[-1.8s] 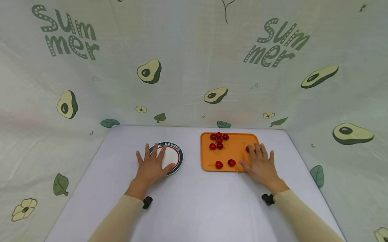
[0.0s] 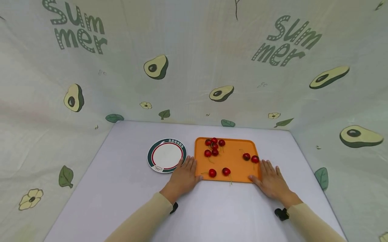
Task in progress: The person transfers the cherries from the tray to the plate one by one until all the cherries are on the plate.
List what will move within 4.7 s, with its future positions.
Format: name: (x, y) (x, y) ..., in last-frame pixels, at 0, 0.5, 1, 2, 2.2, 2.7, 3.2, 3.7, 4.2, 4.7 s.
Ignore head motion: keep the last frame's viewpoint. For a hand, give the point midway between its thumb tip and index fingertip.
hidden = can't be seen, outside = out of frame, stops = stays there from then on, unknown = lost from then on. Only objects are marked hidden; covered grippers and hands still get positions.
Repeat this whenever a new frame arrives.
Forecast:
white plate with green rim: (167, 156) (167, 156) (167, 156) (173, 162) stops
left hand: (200, 171) (195, 166) (156, 141) (157, 159) stops
right hand: (258, 172) (257, 171) (258, 171) (258, 170) (257, 170) (257, 170) (261, 166) (257, 164) (240, 172) (234, 181)

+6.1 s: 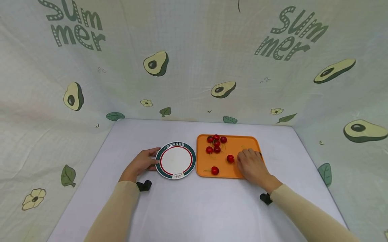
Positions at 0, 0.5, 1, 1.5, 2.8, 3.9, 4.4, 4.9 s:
red cherry: (230, 159) (224, 153) (212, 148) (197, 147) (179, 151) (172, 154) (172, 153) (176, 150)
right hand: (241, 163) (234, 157) (220, 149) (205, 148) (183, 151) (178, 153) stops

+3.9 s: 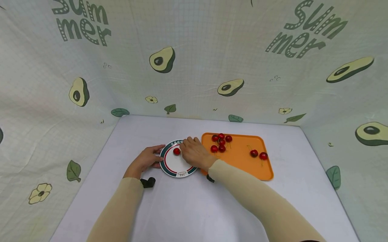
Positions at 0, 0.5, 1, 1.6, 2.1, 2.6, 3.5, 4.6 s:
right hand: (183, 152) (183, 152) (184, 150) (194, 149) (224, 148) (252, 149) (269, 160) (272, 166)

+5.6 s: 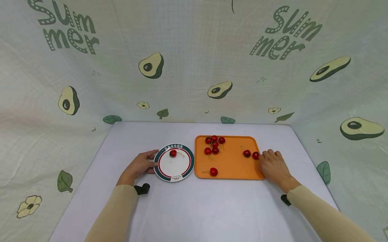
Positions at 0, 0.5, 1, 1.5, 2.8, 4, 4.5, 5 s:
red cherry: (256, 155) (256, 155) (254, 156) (252, 153) (201, 147) (176, 159) stops
right hand: (267, 164) (269, 165) (270, 164) (269, 157) (213, 143) (184, 153) (182, 154) (186, 153)

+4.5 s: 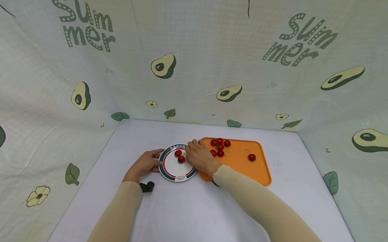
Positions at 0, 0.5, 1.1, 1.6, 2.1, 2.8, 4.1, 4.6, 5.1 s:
red cherry: (252, 157) (252, 157) (252, 157) (252, 157) (252, 157) (252, 157) (253, 156) (247, 154) (237, 151)
right hand: (189, 155) (192, 154) (214, 152) (236, 150) (252, 151) (256, 154) (264, 156) (258, 155) (247, 154)

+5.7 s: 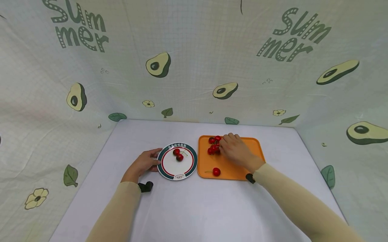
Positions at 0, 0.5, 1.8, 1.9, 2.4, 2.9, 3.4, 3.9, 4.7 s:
red cherry: (215, 149) (197, 150) (173, 159) stops
right hand: (223, 149) (205, 151) (178, 158) (178, 158) (177, 159) (178, 160) (179, 160) (182, 160) (212, 155)

